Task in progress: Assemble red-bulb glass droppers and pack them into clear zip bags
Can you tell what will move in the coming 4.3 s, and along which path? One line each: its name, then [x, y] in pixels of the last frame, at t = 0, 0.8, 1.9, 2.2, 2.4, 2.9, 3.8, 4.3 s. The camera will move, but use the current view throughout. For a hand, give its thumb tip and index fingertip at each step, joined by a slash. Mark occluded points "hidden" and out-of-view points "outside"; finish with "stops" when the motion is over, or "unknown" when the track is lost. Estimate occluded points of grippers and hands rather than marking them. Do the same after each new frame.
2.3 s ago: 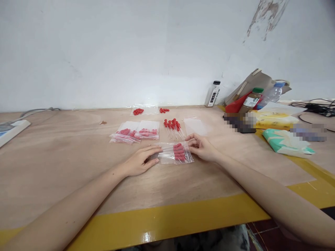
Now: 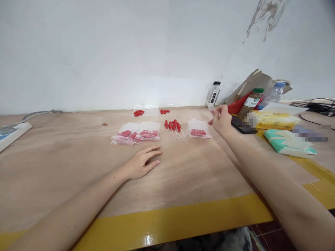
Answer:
clear zip bag: [212, 112] [165, 152] [163, 162] [162, 162] [161, 162] [158, 159] [157, 158] [155, 157]
red-bulb glass dropper: hidden [181, 132] [192, 149] [190, 148] [191, 147] [191, 148] [176, 157] [170, 159]
left hand: [159, 162]/[164, 153] [160, 169]/[166, 158] [158, 177]/[169, 160] unknown
right hand: [212, 111]/[212, 111] [181, 129]/[180, 127] [190, 144]/[192, 134] [188, 144]/[192, 135] [189, 142]/[194, 134] [191, 142]/[197, 136] [182, 159]/[184, 156] [177, 162]/[178, 158]

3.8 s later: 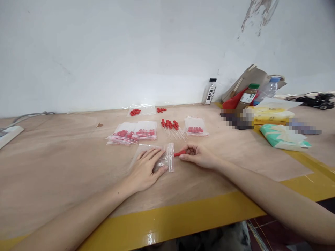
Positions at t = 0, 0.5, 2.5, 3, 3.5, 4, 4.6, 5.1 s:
clear zip bag: [154, 158] [152, 156] [172, 152] stops
red-bulb glass dropper: hidden hidden [178, 130] [200, 132] [187, 143] [176, 149] [173, 153] [173, 153]
red-bulb glass dropper: hidden hidden hidden hidden hidden hidden [183, 130] [192, 124]
left hand: [167, 167]/[166, 150] [164, 162]/[165, 147] [158, 163]/[162, 152] [158, 161]/[162, 152] [159, 164]/[162, 152] stops
right hand: [180, 157]/[182, 154] [174, 160]/[176, 156] [175, 128]/[176, 126] [197, 128]/[202, 119] [193, 142]/[191, 141] [184, 148]/[183, 149] [184, 131]/[184, 126] [190, 122]/[194, 112]

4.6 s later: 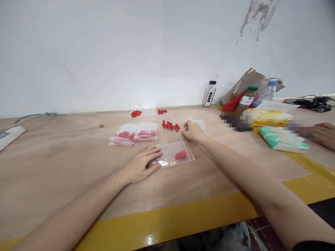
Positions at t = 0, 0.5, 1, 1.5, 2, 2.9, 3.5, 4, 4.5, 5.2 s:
red-bulb glass dropper: [184, 131] [192, 126] [195, 137] [194, 139] [186, 148] [172, 152] [172, 152] [172, 152] hidden hidden
red-bulb glass dropper: hidden hidden hidden hidden hidden [186, 131] [199, 132] [193, 138] [192, 145] [176, 149]
right hand: [185, 132]/[185, 127] [191, 124]/[194, 113] [194, 135]/[201, 132] [195, 138]/[202, 136] [189, 151]/[187, 148] [183, 132]/[184, 130] [198, 128]/[201, 117] [192, 136]/[198, 129] [199, 143]/[197, 141] [189, 147]/[185, 142]

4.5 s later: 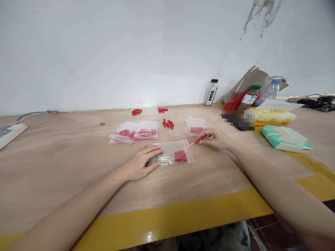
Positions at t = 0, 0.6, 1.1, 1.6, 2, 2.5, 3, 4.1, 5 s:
red-bulb glass dropper: [193, 144] [176, 148] [171, 149] hidden hidden hidden hidden hidden hidden
red-bulb glass dropper: hidden hidden [175, 131] [183, 130] [189, 129] [199, 132] [181, 145] [174, 146] [173, 146]
right hand: [200, 142]/[198, 140] [190, 146]/[185, 141] [189, 137]/[182, 134] unknown

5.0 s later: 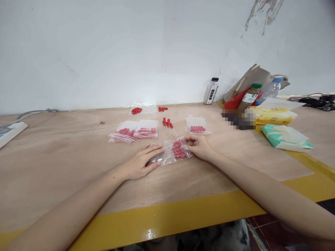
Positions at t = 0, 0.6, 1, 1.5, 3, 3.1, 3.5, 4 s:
clear zip bag: [172, 151] [172, 151] [175, 152] [192, 124] [186, 126] stops
clear zip bag: hidden hidden hidden hidden hidden hidden [179, 115] [162, 145]
left hand: [159, 163]/[166, 150] [159, 163]/[165, 151] [159, 164]/[167, 151] [159, 162]/[164, 146] [159, 162]/[164, 149] [159, 163]/[163, 150] [158, 160]/[158, 138] [160, 179]/[169, 159]
right hand: [181, 147]/[179, 143] [182, 146]/[181, 146] [181, 144]/[185, 143] [204, 119]/[205, 119] [200, 124]/[200, 122] [200, 122]/[200, 119] [188, 123]/[184, 117] [179, 131]/[180, 134]

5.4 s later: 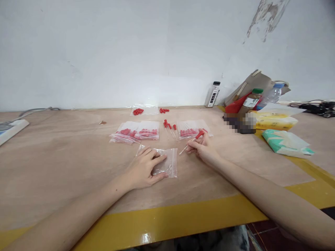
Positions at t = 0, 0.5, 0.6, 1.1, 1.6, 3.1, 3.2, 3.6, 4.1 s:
clear zip bag: [158, 161] [157, 161] [157, 161] [158, 158] [159, 157] [173, 156] stops
red-bulb glass dropper: [192, 142] [188, 145] [188, 145] [175, 156] [170, 157] [173, 159] stops
red-bulb glass dropper: [177, 132] [177, 132] [177, 132] [177, 132] [177, 132] [177, 128] [181, 130] [201, 140] [198, 140]
left hand: [166, 176]/[168, 157] [165, 174]/[166, 157] [166, 174]/[167, 156] [163, 164]/[165, 153] [166, 163]/[168, 152] [159, 169]/[165, 161] stops
right hand: [188, 142]/[197, 129] [187, 140]/[193, 134] [187, 140]/[192, 136] [183, 159]/[181, 153] [176, 161]/[177, 157] [172, 127]/[173, 126] unknown

